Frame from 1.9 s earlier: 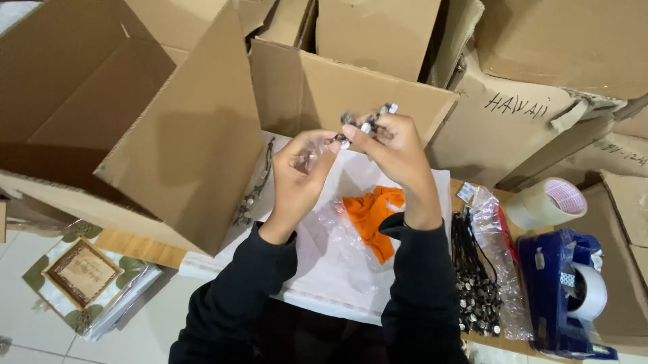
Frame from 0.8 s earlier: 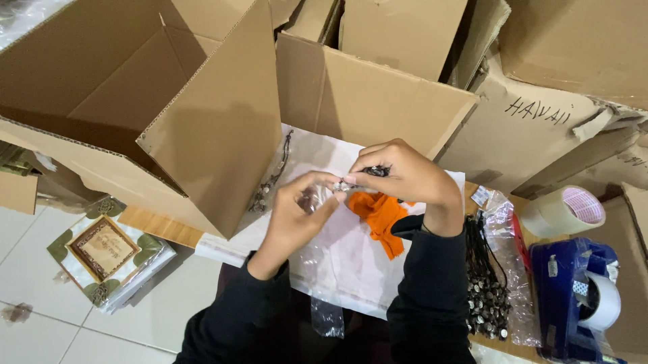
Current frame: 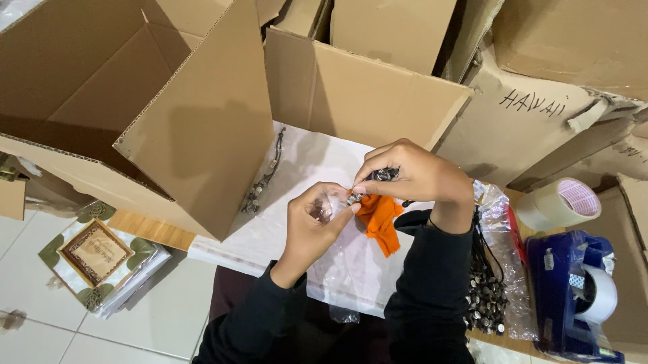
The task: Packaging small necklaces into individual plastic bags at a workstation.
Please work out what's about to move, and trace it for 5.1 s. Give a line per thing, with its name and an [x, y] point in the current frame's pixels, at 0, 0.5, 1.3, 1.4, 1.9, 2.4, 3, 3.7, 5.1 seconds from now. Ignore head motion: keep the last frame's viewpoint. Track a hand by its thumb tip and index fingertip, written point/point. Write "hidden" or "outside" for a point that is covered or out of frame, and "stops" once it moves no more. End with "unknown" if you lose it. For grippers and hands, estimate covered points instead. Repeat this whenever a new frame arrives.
black cord necklace with silver beads: [377, 177] [398, 159] [390, 156] [391, 155] [396, 158] [393, 165] [387, 172] [386, 167] [374, 171]
clear plastic bag: [336, 255] [335, 264] [331, 252] [330, 251] [330, 253] [330, 253] [332, 245] [325, 231] [329, 224]
left hand: [359, 207]/[348, 194] [336, 209]/[355, 197] [365, 196]/[360, 190] [367, 196]/[359, 191] [362, 197]/[350, 192] [369, 207]/[357, 197] [378, 210]/[370, 201] [376, 191]/[368, 185] [376, 196]/[373, 191]
right hand: [358, 190]/[359, 194] [375, 167]/[373, 171] [368, 163]/[368, 168] [369, 162]/[367, 166] [372, 166]/[370, 170] [372, 176]/[369, 179] [367, 185]/[370, 186] [371, 177]/[369, 179] [381, 168]/[374, 164]

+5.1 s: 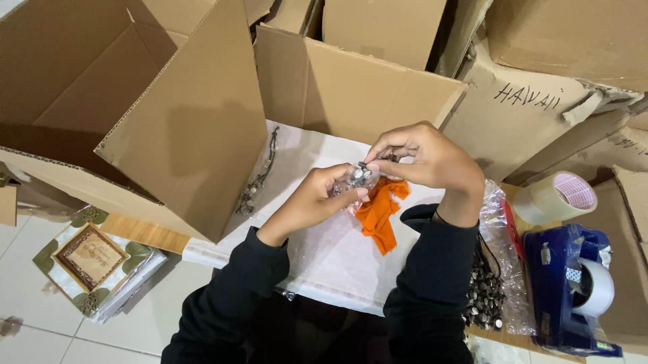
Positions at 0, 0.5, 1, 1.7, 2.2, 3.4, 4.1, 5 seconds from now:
black cord necklace with silver beads: [367, 170] [368, 171] [374, 171] [366, 171] [360, 170] [363, 170] [368, 164] [399, 128]
clear plastic bag: [322, 224] [321, 225] [323, 229] [320, 224] [317, 219] [324, 221] [331, 213] [362, 166]
left hand: [369, 195]/[366, 190] [367, 192]/[367, 187] [369, 188]/[364, 185] [364, 196]/[373, 168] [354, 186]/[362, 169] [364, 188]/[367, 189] [374, 179]/[380, 172] [342, 218]/[356, 214]
right hand: [373, 166]/[366, 163] [373, 173]/[365, 169] [369, 177]/[363, 178] [364, 171]/[360, 169] [372, 175]/[362, 155] [369, 172]/[361, 172] [372, 173]/[367, 167] [410, 106]/[412, 110]

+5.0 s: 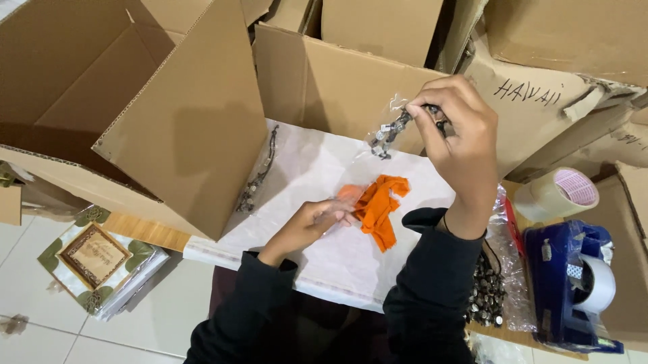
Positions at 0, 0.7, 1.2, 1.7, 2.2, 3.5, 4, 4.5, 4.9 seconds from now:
black cord necklace with silver beads: [399, 125] [382, 148] [399, 142] [401, 133] [391, 140] [407, 130] [398, 149] [384, 101] [365, 90]
clear plastic bag: [362, 164] [358, 181] [367, 167] [367, 163] [366, 166] [352, 186] [353, 190] [384, 140] [371, 145]
left hand: [343, 215]/[357, 211] [387, 161]/[393, 160] [388, 154]/[385, 156] [391, 152]/[375, 152] [407, 149]/[388, 152] [419, 140]/[406, 151] [425, 154]/[384, 152] [399, 75]/[400, 77] [375, 63]/[381, 68]
right hand: [409, 103]/[411, 107] [384, 141]/[380, 141] [419, 144]/[409, 139] [414, 133]/[412, 128] [408, 133]/[399, 134] [422, 127]/[424, 122] [425, 140]/[409, 138] [391, 146]/[392, 133] [378, 127]/[380, 129]

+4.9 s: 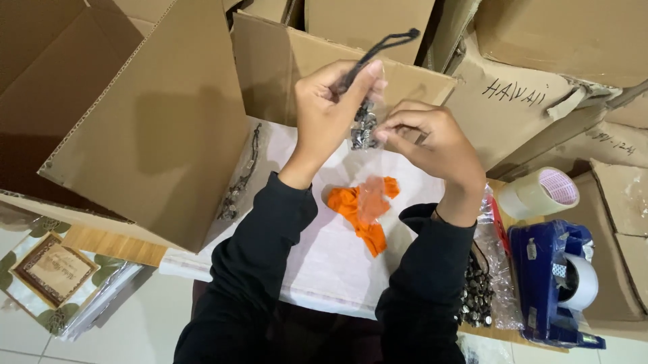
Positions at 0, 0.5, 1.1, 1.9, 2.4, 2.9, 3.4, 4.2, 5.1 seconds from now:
black cord necklace with silver beads: [364, 99] [358, 91] [361, 94] [361, 97] [364, 91] [407, 104] [411, 122] [397, 156] [369, 188]
clear plastic bag: [369, 157] [349, 153] [351, 152] [350, 158] [353, 154] [375, 135] [379, 151] [385, 168] [380, 163]
left hand: [377, 70]/[382, 75] [375, 70]/[378, 74] [379, 68]/[381, 75] [381, 70]/[383, 78] [387, 74]/[388, 79] [418, 118]/[416, 125] [401, 115]/[402, 121] [421, 112]/[428, 112] [374, 83]/[379, 88]
right hand: [375, 136]/[377, 138] [365, 145]/[358, 147] [363, 147]/[370, 149] [361, 156]/[365, 156] [348, 154]/[351, 140] [428, 85]/[429, 75] [431, 96]/[447, 88] [440, 109]/[448, 115] [425, 133]/[420, 138]

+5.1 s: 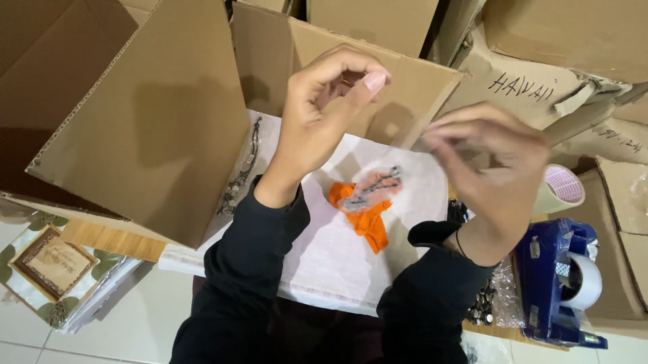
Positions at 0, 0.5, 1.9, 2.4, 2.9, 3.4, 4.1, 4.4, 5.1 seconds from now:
black cord necklace with silver beads: [373, 188] [348, 197] [356, 162] [377, 130] [326, 201] [355, 262] [356, 276] [326, 248] [342, 235]
clear plastic bag: [385, 162] [381, 162] [367, 153] [381, 111] [323, 181] [350, 251] [348, 254] [319, 232] [334, 219]
left hand: [381, 79]/[386, 84] [400, 180]/[416, 81] [396, 110]/[396, 107] [393, 113]/[396, 56] [311, 134]/[327, 104] [337, 205]/[349, 186] [339, 215]/[333, 199] [299, 202]/[290, 192] [324, 185]/[312, 183]
right hand: [432, 131]/[427, 136] [432, 102]/[433, 103] [383, 129]/[398, 112] [390, 130]/[381, 90] [325, 174]/[325, 205] [363, 225]/[363, 269] [368, 238]/[378, 221] [578, 333]/[583, 334] [617, 329]/[595, 333]

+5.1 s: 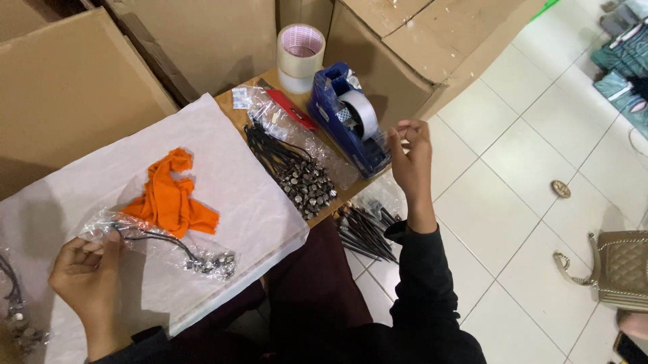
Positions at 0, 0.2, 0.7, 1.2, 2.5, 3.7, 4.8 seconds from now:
strip of clear tape: [387, 138] [386, 137] [393, 140] [390, 147] [391, 162] stops
left hand: [113, 233]/[97, 244] [115, 236]/[100, 243] [122, 241]/[109, 250] [123, 241]/[109, 249] [117, 241]/[105, 251] [114, 243]/[102, 254] [114, 245]/[97, 253]
right hand: [391, 130]/[385, 144] [395, 134]/[395, 154] [405, 139]/[406, 155] [405, 147]/[403, 165] [405, 157]/[395, 168] [402, 158]/[397, 164] [398, 158]/[395, 166]

